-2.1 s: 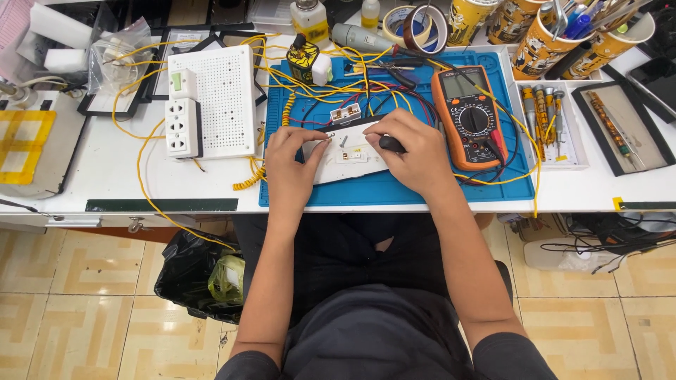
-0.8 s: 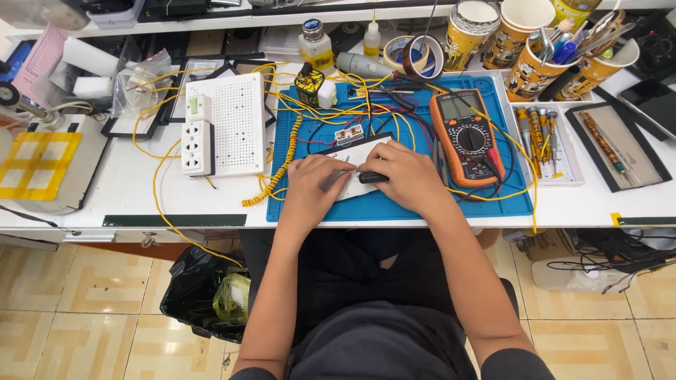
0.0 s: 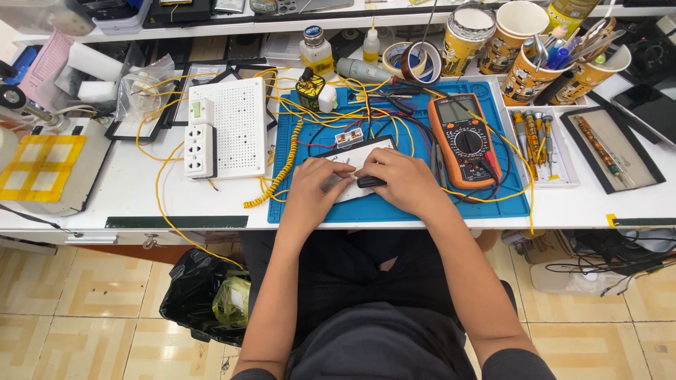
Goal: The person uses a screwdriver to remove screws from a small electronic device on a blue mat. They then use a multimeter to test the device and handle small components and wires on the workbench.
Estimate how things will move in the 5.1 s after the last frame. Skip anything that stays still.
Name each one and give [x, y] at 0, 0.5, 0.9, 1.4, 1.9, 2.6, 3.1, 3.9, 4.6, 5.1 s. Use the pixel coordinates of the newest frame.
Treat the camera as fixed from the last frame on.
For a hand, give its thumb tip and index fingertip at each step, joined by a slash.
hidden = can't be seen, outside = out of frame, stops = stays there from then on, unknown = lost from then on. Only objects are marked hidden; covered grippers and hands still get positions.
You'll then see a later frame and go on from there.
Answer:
black-handled screwdriver: [370, 182] [370, 182] [370, 183] [370, 183] [371, 181] [371, 181] [371, 181] [369, 184] [389, 163] [409, 153]
left hand: [350, 180]/[354, 169] [350, 181]/[354, 169] [349, 181]/[356, 170] [348, 181]/[356, 172] [320, 160]/[319, 152] [325, 162]/[327, 151] [339, 174]/[344, 162] [326, 167]/[329, 152] [319, 158]/[320, 153] [351, 146]/[351, 118]
right hand: [370, 182]/[366, 182] [368, 182]/[366, 182] [368, 181]/[366, 183] [368, 183]/[366, 183] [368, 181]/[366, 179] [368, 181]/[364, 179] [368, 181]/[365, 179] [366, 184]/[363, 183] [372, 152]/[370, 156] [394, 131]/[387, 135]

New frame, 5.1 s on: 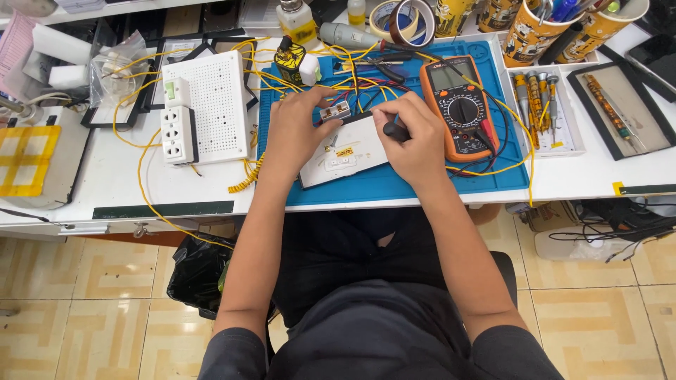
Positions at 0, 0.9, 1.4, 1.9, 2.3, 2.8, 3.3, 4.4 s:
black-handled screwdriver: [395, 130] [377, 138] [382, 136] [397, 115] [377, 104] [385, 110] [403, 131] [402, 282]
small white terminal block with wires: [335, 111] [337, 111] [349, 121] [371, 99] [355, 95] [360, 104] [354, 110] [354, 110]
small dark screw: [320, 139] [320, 139] [320, 139] [320, 139] [322, 145] [324, 155] [328, 170] [346, 262]
left hand: [337, 124]/[335, 93] [336, 122]/[335, 99] [349, 130]/[347, 111] [319, 137]/[316, 135] [321, 136]/[318, 135] [326, 132]/[321, 136] [326, 174]/[310, 172] [348, 271]/[324, 281]
right hand: [378, 106]/[371, 111] [360, 127]/[355, 95] [361, 126]/[354, 106] [381, 104]/[384, 89] [370, 101]/[367, 86] [376, 103]/[369, 82] [382, 109]/[370, 110] [361, 263]/[365, 265]

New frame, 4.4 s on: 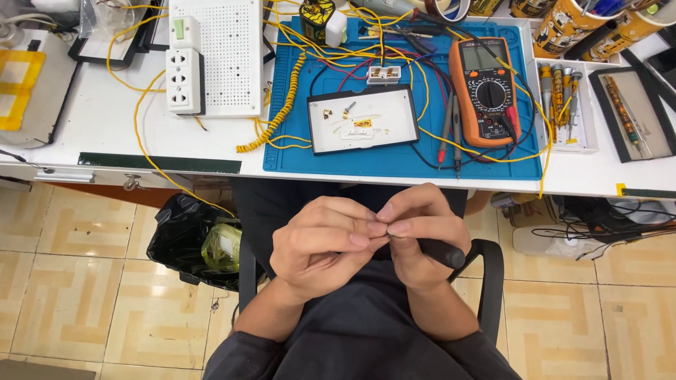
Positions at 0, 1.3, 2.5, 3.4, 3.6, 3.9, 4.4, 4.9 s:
black-handled screwdriver: [439, 251] [445, 222] [439, 227] [439, 216] [438, 212] [440, 203] [437, 196] [435, 208]
small dark screw: [382, 226] [389, 205] [382, 203] [387, 200] [387, 197] [387, 184] [387, 177] [391, 185]
left hand: [387, 234]/[367, 241] [386, 215]/[366, 204] [377, 211]/[354, 193] [380, 210]/[349, 203] [380, 205]/[349, 195] [369, 189]/[339, 177] [368, 186]/[346, 172] [377, 194]/[356, 181]
right hand: [397, 229]/[399, 231] [398, 199]/[397, 203] [387, 201]/[387, 198] [390, 197]/[391, 201] [390, 194]/[390, 197] [395, 180]/[385, 185] [388, 178]/[387, 177] [393, 180]/[390, 183]

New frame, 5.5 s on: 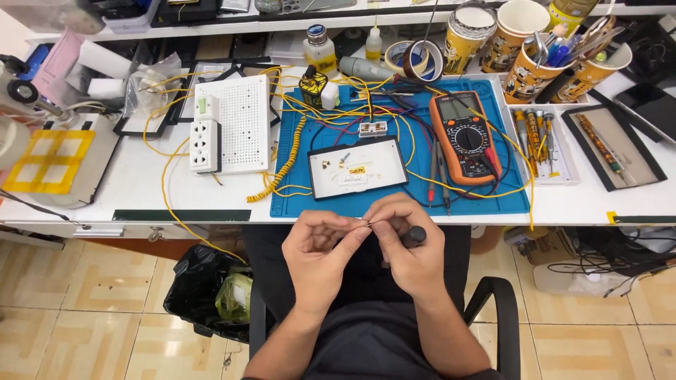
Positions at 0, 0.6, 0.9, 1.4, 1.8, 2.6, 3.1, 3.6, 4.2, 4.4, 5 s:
black-handled screwdriver: [412, 237] [407, 231] [419, 201] [404, 196] [417, 192] [412, 198] [416, 197] [401, 192] [410, 143] [393, 120] [397, 124]
small dark screw: [368, 224] [367, 217] [328, 168] [314, 150] [306, 148] [306, 148] [306, 148] hidden hidden hidden hidden
left hand: [367, 230]/[346, 225] [362, 225]/[340, 232] [329, 171]/[323, 163] [317, 155]/[317, 151] [314, 148]/[313, 143] [334, 169]/[339, 153] [294, 147]/[300, 143] [350, 184]/[353, 174] [331, 166]/[324, 156] [336, 170]/[326, 150] [334, 171]/[304, 130]
right hand: [377, 218]/[374, 221] [377, 214]/[373, 216] [400, 181]/[384, 184] [384, 180]/[372, 185] [397, 177]/[385, 185] [390, 183]/[379, 190] [394, 185]/[384, 190] [394, 179]/[390, 166] [401, 137]/[393, 128] [393, 125]/[383, 111] [391, 126]/[379, 109]

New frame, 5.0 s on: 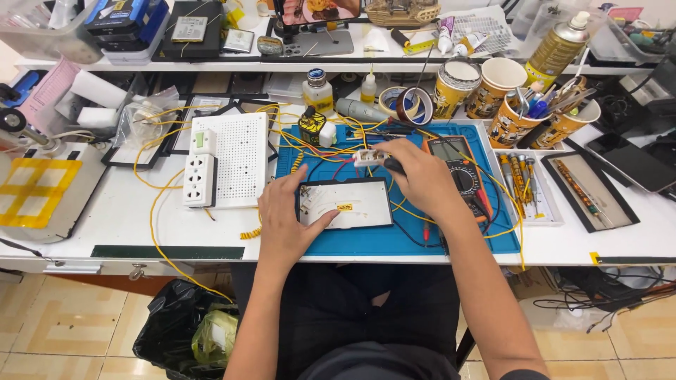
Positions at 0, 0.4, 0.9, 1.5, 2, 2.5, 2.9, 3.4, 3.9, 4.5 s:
black-handled screwdriver: [394, 166] [375, 211] [419, 195] [395, 203] [382, 203] [370, 190] [374, 191] stops
small white terminal block with wires: [370, 157] [353, 207] [356, 211] [357, 216] [356, 215] [355, 215] [357, 216] [360, 204] stops
left hand: [332, 210]/[304, 170] [342, 219]/[342, 201] [347, 216]/[349, 204] [350, 220]/[350, 209] [350, 220]/[349, 209] [349, 221]/[348, 209] [347, 224]/[346, 212] [371, 198]/[377, 177] [373, 199]/[376, 182] [376, 200]/[377, 183]
right hand: [388, 168]/[377, 151] [370, 216]/[361, 201] [408, 195]/[398, 192] [384, 206]/[416, 191] [372, 204]/[392, 189] [360, 195]/[369, 173] [366, 196]/[375, 174] [378, 199]/[375, 166] [378, 190]/[372, 167] [376, 187]/[373, 170]

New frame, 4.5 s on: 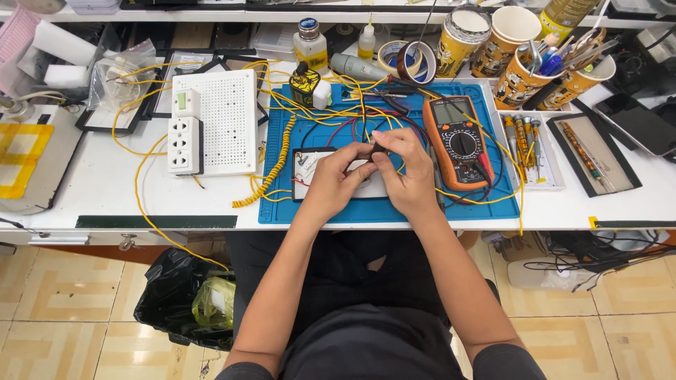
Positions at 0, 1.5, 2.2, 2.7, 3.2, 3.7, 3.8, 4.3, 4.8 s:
left hand: [377, 165]/[378, 147] [369, 166]/[374, 152] [372, 168]/[370, 151] [373, 167]/[373, 156] [379, 167]/[366, 159] [378, 168]/[379, 152] stops
right hand: [377, 151]/[374, 132] [360, 147]/[363, 135] [367, 149]/[372, 133] [365, 148]/[369, 137] [362, 148]/[367, 136] [371, 150]/[378, 139] stops

